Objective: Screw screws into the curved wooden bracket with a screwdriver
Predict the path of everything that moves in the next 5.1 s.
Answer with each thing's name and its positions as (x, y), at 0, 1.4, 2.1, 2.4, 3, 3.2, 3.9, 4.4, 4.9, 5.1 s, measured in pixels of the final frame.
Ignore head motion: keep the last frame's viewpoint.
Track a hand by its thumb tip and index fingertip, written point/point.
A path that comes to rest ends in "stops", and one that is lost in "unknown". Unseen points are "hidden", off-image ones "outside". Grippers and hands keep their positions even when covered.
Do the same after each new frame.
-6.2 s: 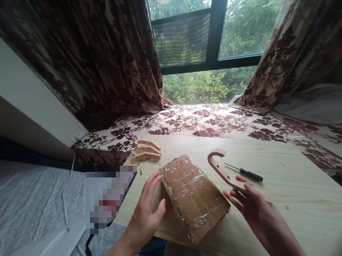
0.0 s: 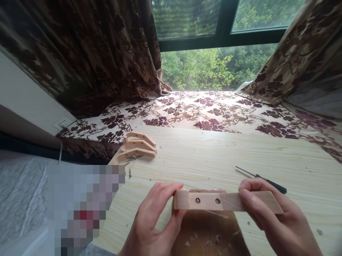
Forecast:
curved wooden bracket: (220, 201) (215, 191) (214, 189) (213, 191) (222, 233) (220, 225) (215, 206) (213, 188) (214, 186) (215, 186)
left hand: (177, 208)/(182, 189) (173, 197)/(178, 182) (173, 198)/(179, 182) (173, 199)/(178, 184) (177, 238)/(183, 217) unknown
right hand: (241, 185)/(240, 192) (233, 176)/(233, 180) (232, 173)/(232, 179) (229, 174)/(229, 181) (243, 207)/(242, 215) unknown

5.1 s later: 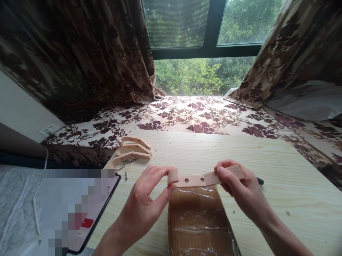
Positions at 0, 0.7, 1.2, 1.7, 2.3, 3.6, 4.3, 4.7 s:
curved wooden bracket: (204, 179) (209, 191) (212, 199) (213, 195) (213, 199) (212, 195) (216, 193) (217, 194)
small metal screw: (126, 176) (126, 176) (126, 176) (126, 176) (126, 176) (195, 174) (209, 192) (210, 191)

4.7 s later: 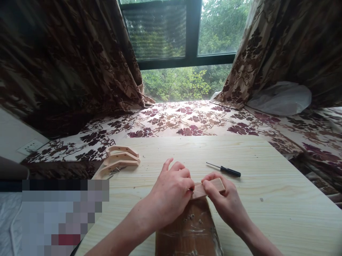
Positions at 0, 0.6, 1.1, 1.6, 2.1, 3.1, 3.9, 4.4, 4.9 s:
black-handled screwdriver: (224, 170) (224, 170) (227, 168) (213, 185) (205, 183) (193, 180) (199, 179) (195, 177) (194, 175)
right hand: (204, 181)/(205, 187) (225, 174)/(216, 167) (230, 169)/(226, 168) (228, 190)/(210, 191) (219, 184)/(211, 193) (199, 178)/(202, 186) (206, 179)/(210, 182) (203, 179)/(201, 183) (198, 177)/(203, 181)

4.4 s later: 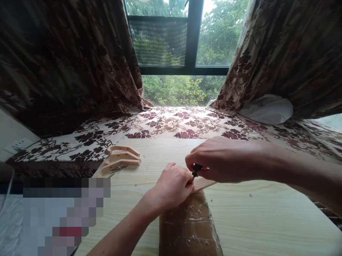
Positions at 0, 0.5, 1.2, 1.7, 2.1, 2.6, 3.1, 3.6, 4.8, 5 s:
right hand: (204, 170)/(202, 174) (200, 169)/(203, 173) (203, 170)/(200, 173) (202, 169)/(196, 170) (201, 168)/(198, 171) (203, 167)/(206, 171) (193, 167)/(204, 170) (201, 169)/(207, 171) (200, 166)/(209, 173) (202, 168)/(205, 169)

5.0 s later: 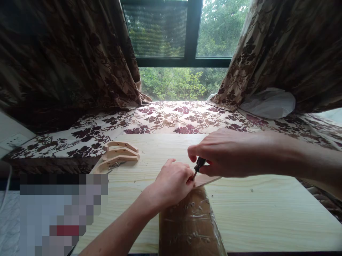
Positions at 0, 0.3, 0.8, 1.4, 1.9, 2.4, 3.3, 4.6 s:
left hand: (192, 178)/(189, 187) (192, 178)/(190, 187) (192, 179)/(190, 186) (187, 181)/(186, 185) (181, 186)/(183, 183) (189, 215)/(191, 197) (199, 212)/(195, 183) (208, 213)/(196, 185)
right hand: (204, 164)/(207, 165) (198, 163)/(210, 164) (196, 162)/(207, 164) (193, 162)/(203, 164) (194, 165)/(204, 169) (193, 168)/(203, 173) (191, 168)/(200, 170) (200, 167)/(200, 169)

